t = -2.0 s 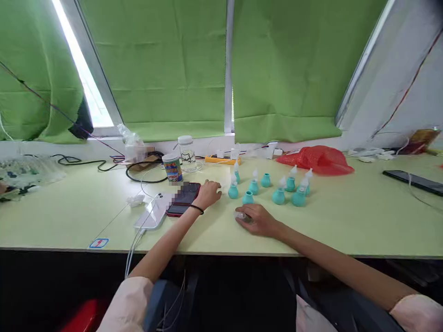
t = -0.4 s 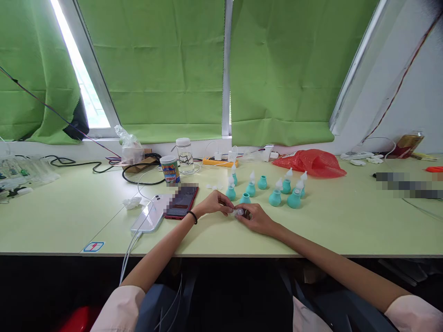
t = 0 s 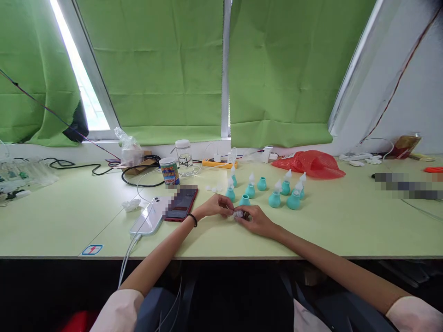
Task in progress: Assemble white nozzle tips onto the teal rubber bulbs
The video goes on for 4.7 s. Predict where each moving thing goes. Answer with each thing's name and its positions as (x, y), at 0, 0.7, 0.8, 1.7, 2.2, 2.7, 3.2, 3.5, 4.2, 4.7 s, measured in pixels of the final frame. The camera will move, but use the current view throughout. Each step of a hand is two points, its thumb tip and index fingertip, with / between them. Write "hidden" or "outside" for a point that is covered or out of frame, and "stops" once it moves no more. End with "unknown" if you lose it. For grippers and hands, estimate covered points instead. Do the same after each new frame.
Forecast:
teal rubber bulb: (244, 201) (244, 201) (244, 201) (244, 201) (245, 203) (250, 207) (249, 211) stops
clear plastic nozzle base: (238, 214) (236, 214) (236, 215) (234, 203) (233, 199) (237, 204) (238, 209) (238, 211) (240, 211) (235, 211)
left hand: (234, 215)/(235, 212) (234, 212)/(230, 208) (234, 214)/(229, 208) (231, 205)/(231, 200) (228, 199)/(230, 195) (232, 203)/(234, 202) (235, 210)/(236, 208) (237, 213)/(236, 210) (239, 216)/(239, 211) (226, 186)/(229, 183)
right hand: (237, 219)/(233, 213) (236, 218)/(233, 213) (236, 219)/(233, 214) (244, 207)/(249, 194) (244, 208)/(243, 195) (248, 212)/(242, 202) (248, 212)/(244, 209) (248, 214)/(244, 211) (247, 217)/(247, 217) (244, 216)/(242, 214)

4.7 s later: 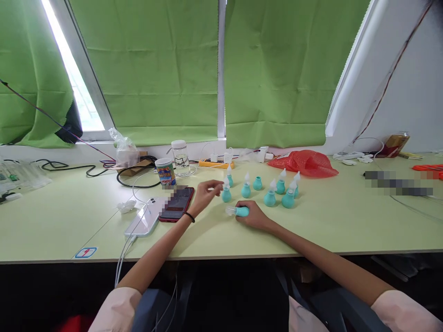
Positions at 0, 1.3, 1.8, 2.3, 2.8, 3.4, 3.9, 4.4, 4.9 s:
teal rubber bulb: (243, 212) (245, 208) (245, 209) (246, 210) (245, 211) (249, 214) (254, 217) (248, 205) (246, 209)
clear plastic nozzle base: (231, 211) (235, 203) (235, 205) (236, 206) (236, 207) (236, 206) (239, 208) (235, 202) (235, 204)
white nozzle tip: hidden (228, 196) (230, 201) (231, 201) (231, 203) (232, 203) (233, 204) (229, 199) (229, 202)
left hand: (221, 186)/(225, 184) (230, 197)/(231, 195) (230, 199)/(231, 198) (231, 199)/(229, 200) (231, 201)/(229, 204) (231, 203)/(233, 199) (233, 205)/(236, 204) (230, 200)/(232, 199) (229, 203)/(233, 201)
right hand: (240, 216)/(238, 214) (236, 211)/(241, 214) (236, 213)/(242, 215) (238, 214)/(244, 216) (240, 214)/(245, 217) (239, 216)/(245, 218) (243, 215)/(244, 220) (238, 209)/(239, 204) (240, 210)/(236, 202)

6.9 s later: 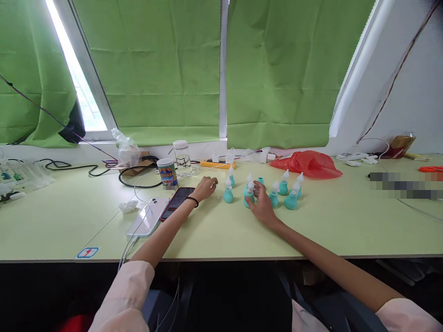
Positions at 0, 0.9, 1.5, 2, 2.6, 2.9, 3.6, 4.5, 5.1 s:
left hand: (215, 184)/(218, 185) (222, 205)/(220, 207) (239, 206)/(236, 210) (236, 205)/(238, 208) (234, 221)/(239, 210) (239, 218)/(238, 211) (243, 221)/(232, 220) stops
right hand: (247, 197)/(254, 182) (247, 201)/(255, 186) (237, 212)/(235, 208) (238, 210)/(235, 209) (238, 210)/(236, 210) stops

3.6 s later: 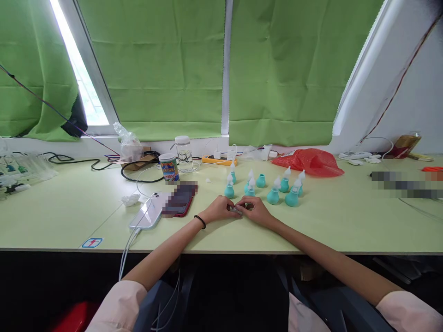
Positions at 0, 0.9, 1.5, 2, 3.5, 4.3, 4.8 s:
teal rubber bulb: (261, 182) (261, 182) (261, 182) (261, 182) (261, 182) (263, 179) (234, 182)
left hand: (243, 216)/(232, 216) (243, 217)/(231, 216) (243, 217)/(233, 216) (244, 217)/(233, 216) (258, 181)/(257, 175) (267, 171)/(273, 169) (236, 179)/(236, 175)
right hand: (238, 207)/(235, 208) (237, 206)/(235, 209) (236, 205)/(236, 208) (234, 207)/(236, 209) (236, 204)/(243, 213) (235, 207)/(241, 213) (237, 207)/(238, 209)

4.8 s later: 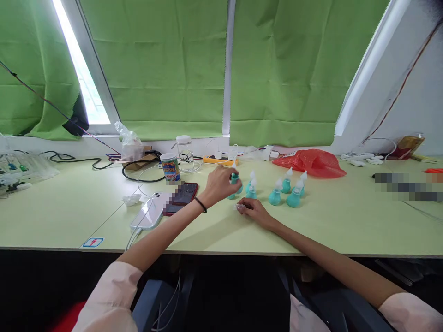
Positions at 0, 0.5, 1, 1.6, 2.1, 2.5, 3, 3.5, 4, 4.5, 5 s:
teal rubber bulb: (236, 184) (230, 200) (235, 205) (236, 208) (234, 204) (231, 204) (229, 208) (230, 208) (231, 211) (235, 203) (238, 206)
clear plastic nozzle base: (242, 207) (241, 211) (244, 198) (246, 199) (244, 199) (241, 200) (238, 208) (237, 209) (239, 212) (242, 198) (244, 197)
left hand: (237, 180)/(238, 176) (234, 205)/(239, 194) (239, 211)/(242, 202) (247, 211)/(247, 206) (244, 206)/(245, 203) (241, 208)/(239, 206) (234, 212)/(229, 213) (234, 212)/(229, 213) (233, 213)/(230, 212) (241, 207)/(241, 200) (228, 192)/(231, 190)
right hand: (239, 208)/(239, 210) (240, 215)/(240, 211) (244, 200)/(244, 192) (243, 201)/(250, 196) (244, 204)/(249, 198) (244, 205)/(246, 205) (241, 213)/(243, 216) (240, 214)/(241, 217) (238, 214)/(242, 218) (242, 206)/(243, 198) (244, 205)/(243, 194)

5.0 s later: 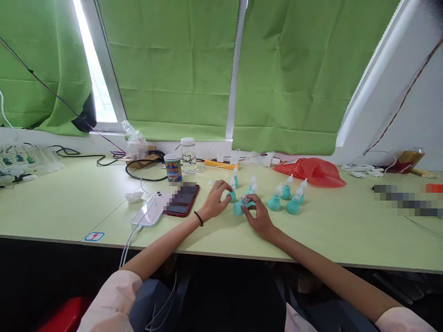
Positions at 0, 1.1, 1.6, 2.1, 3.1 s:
teal rubber bulb: (239, 208) (240, 212) (247, 213) (247, 211) (247, 215)
clear plastic nozzle base: (244, 200) (236, 203) (238, 202) (239, 202) (238, 209)
white nozzle tip: (210, 183) (235, 192) (234, 195) (234, 197) (233, 206)
left hand: (229, 194)/(232, 192) (235, 190)/(237, 187) (233, 197)/(234, 194) (234, 194)/(232, 197) (234, 206)/(234, 207)
right hand: (244, 208)/(244, 197) (237, 214)/(236, 204) (243, 212)/(240, 205) (241, 209)/(240, 204) (241, 216)/(240, 211)

